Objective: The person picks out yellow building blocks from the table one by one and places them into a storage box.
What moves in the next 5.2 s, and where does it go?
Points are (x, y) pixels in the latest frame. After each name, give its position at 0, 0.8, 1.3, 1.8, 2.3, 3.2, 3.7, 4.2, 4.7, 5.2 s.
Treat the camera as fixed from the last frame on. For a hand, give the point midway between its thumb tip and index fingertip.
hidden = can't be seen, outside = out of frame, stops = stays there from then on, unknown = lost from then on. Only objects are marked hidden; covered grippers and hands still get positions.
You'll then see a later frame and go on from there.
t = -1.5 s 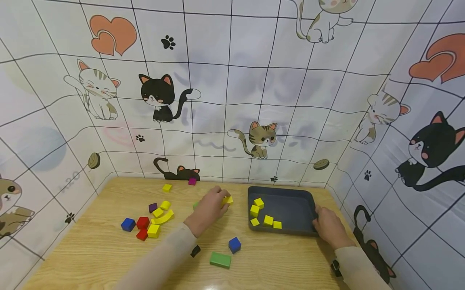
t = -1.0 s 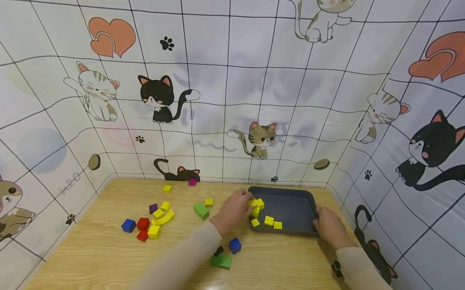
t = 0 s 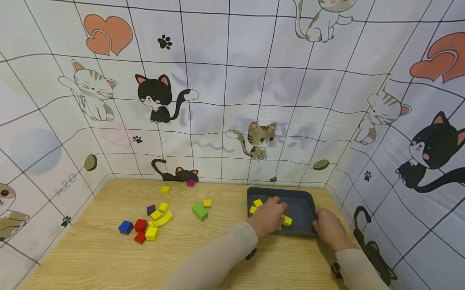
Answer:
small yellow cube: (166, 189) (166, 189) (166, 189) hidden hidden hidden hidden (200, 194) (226, 198) (253, 204)
left hand: (288, 216) (254, 195) (215, 188) (183, 189) (174, 194) (177, 198) (185, 196) (206, 196) (232, 202) (259, 207)

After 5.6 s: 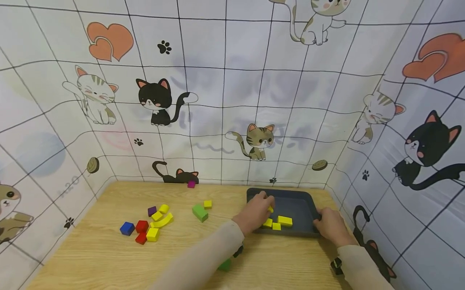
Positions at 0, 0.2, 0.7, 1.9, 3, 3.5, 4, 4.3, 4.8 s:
small yellow cube: (208, 204) (208, 204) (208, 204) (210, 203) (210, 203) (211, 204) (212, 203) (215, 203) (223, 199)
left hand: (275, 210) (278, 212) (272, 211) (218, 204) (215, 205) (215, 205) (217, 204) (220, 203) (229, 199)

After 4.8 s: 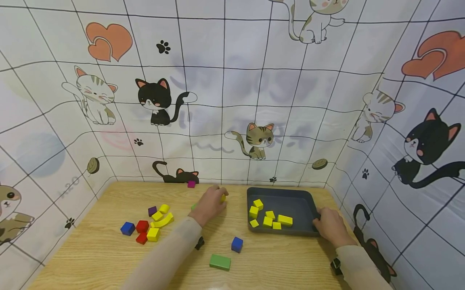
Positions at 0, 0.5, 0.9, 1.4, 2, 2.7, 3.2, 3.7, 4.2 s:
small yellow cube: (223, 198) (238, 194) (248, 193) (255, 193) stops
left hand: (229, 199) (244, 196) (254, 194) (260, 194) (259, 193) (238, 197) (200, 206) (177, 218) (175, 218)

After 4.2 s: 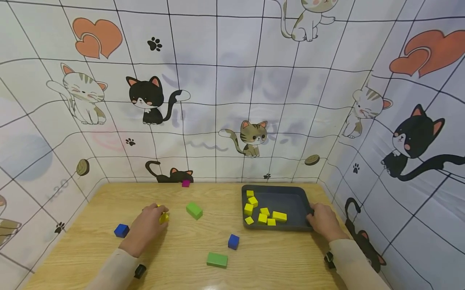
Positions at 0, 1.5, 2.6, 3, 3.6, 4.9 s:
yellow arch block: (164, 217) (166, 218) (186, 208) (201, 203) (233, 200) (272, 201)
left hand: (170, 218) (170, 218) (190, 208) (205, 204) (237, 200) (275, 194)

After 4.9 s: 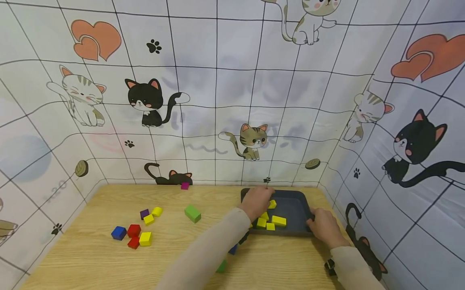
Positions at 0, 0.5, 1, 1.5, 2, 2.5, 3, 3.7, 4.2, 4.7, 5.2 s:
yellow half-round block: (157, 212) (157, 212) (157, 212) (157, 212) (157, 212) (159, 211) (160, 212) (163, 212) (168, 210) (178, 207) (201, 205)
left hand: (275, 198) (264, 198) (230, 195) (192, 197) (168, 206) (164, 211) (165, 213) (169, 213) (173, 211) (184, 208) (207, 206)

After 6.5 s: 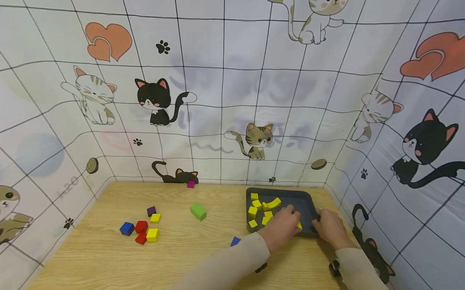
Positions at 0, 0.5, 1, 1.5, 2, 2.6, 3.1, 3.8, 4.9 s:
large yellow cube: (153, 234) (153, 234) (153, 234) (153, 234) (154, 233) (157, 231) (160, 231) (165, 229) (192, 222)
left hand: (302, 227) (307, 230) (282, 228) (226, 221) (180, 223) (166, 234) (168, 234) (173, 231) (200, 225)

